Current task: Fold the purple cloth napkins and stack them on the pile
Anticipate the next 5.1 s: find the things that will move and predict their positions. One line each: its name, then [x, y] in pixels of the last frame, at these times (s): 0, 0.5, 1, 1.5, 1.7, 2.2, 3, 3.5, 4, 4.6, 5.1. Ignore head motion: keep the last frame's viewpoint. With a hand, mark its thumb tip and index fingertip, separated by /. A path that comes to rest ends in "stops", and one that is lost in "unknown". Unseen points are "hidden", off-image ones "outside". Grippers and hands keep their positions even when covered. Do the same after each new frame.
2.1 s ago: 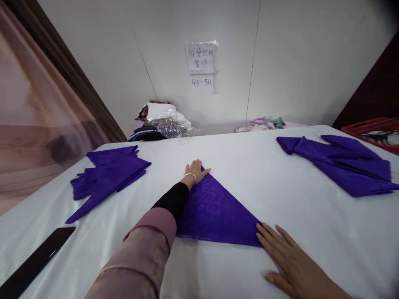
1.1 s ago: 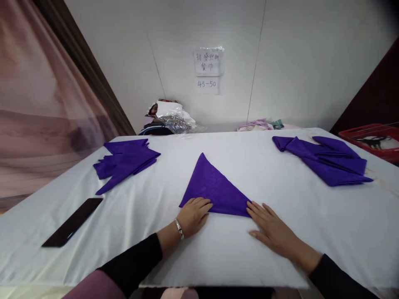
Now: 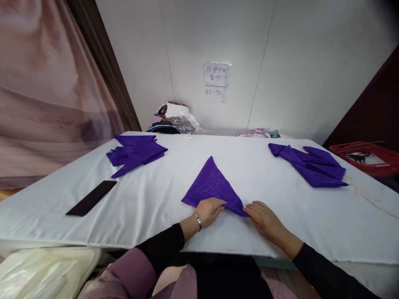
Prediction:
left hand: [222, 207]/[227, 204] [200, 213]/[208, 207] [191, 204]/[190, 205] [190, 197]/[188, 205] stops
right hand: [251, 215]/[239, 212] [243, 210]/[241, 211] [225, 162]/[225, 160] [219, 164]/[218, 159] [219, 165]/[218, 160] [218, 165]/[218, 160] [217, 164]/[220, 160] [212, 172]/[208, 169] [211, 172]/[211, 174] [210, 170]/[210, 173] [210, 171]/[211, 171]

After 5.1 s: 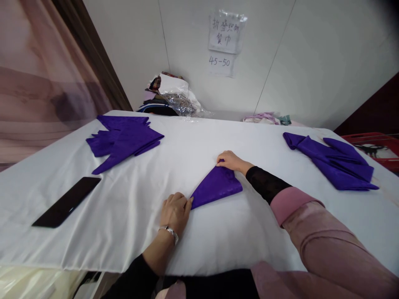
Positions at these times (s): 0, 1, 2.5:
purple cloth napkin: [218, 185] [222, 173] [222, 181]
left hand: [191, 198]/[188, 210] [220, 202]/[209, 183] [220, 205]/[211, 184]
right hand: [217, 165]/[217, 165] [211, 193]/[204, 177] [225, 154]/[223, 148]

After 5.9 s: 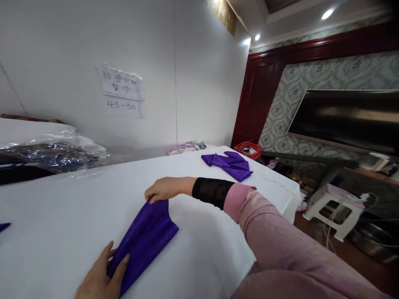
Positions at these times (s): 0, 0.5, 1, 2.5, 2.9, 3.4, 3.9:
purple cloth napkin: [147, 234] [145, 210] [162, 266] outside outside outside outside
left hand: [119, 254]/[115, 241] [107, 239]/[110, 238] outside/[143, 284] outside outside outside outside
right hand: [150, 203]/[151, 203] [170, 184]/[161, 187] [203, 274]/[198, 287] outside outside outside outside

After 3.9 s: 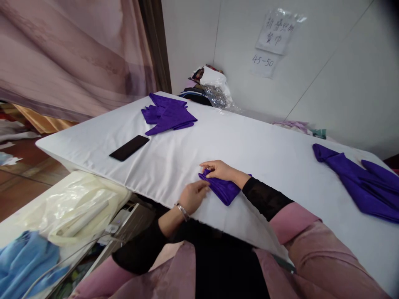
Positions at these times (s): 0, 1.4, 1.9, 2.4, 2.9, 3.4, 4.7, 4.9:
purple cloth napkin: [224, 189] [224, 189] [224, 185] [222, 182] [231, 180] [232, 177] [234, 183] [235, 184]
left hand: [208, 188]/[211, 185] [199, 179]/[211, 174] [202, 179]/[209, 177] [203, 177]/[208, 177] [210, 179]/[206, 187] [210, 179]/[205, 186] [225, 197]/[221, 177] [224, 197]/[222, 177]
right hand: [206, 178]/[198, 166] [203, 179]/[197, 160] [243, 179]/[232, 171] [238, 181]/[229, 176] [246, 184]/[241, 179] [217, 197]/[216, 177] [232, 168]/[226, 165] [234, 170]/[230, 168]

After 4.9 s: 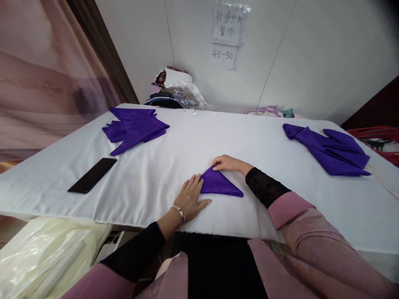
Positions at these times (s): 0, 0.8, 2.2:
right hand: [214, 170]/[210, 169] [237, 195]/[233, 185] [235, 195]/[236, 188]

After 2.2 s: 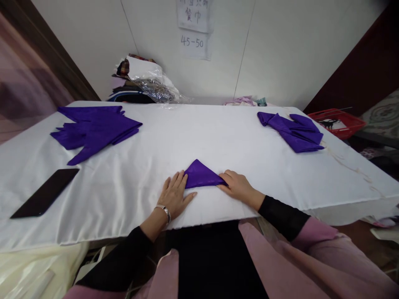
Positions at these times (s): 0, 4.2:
right hand: [219, 185]/[219, 178] [202, 190]/[197, 171]

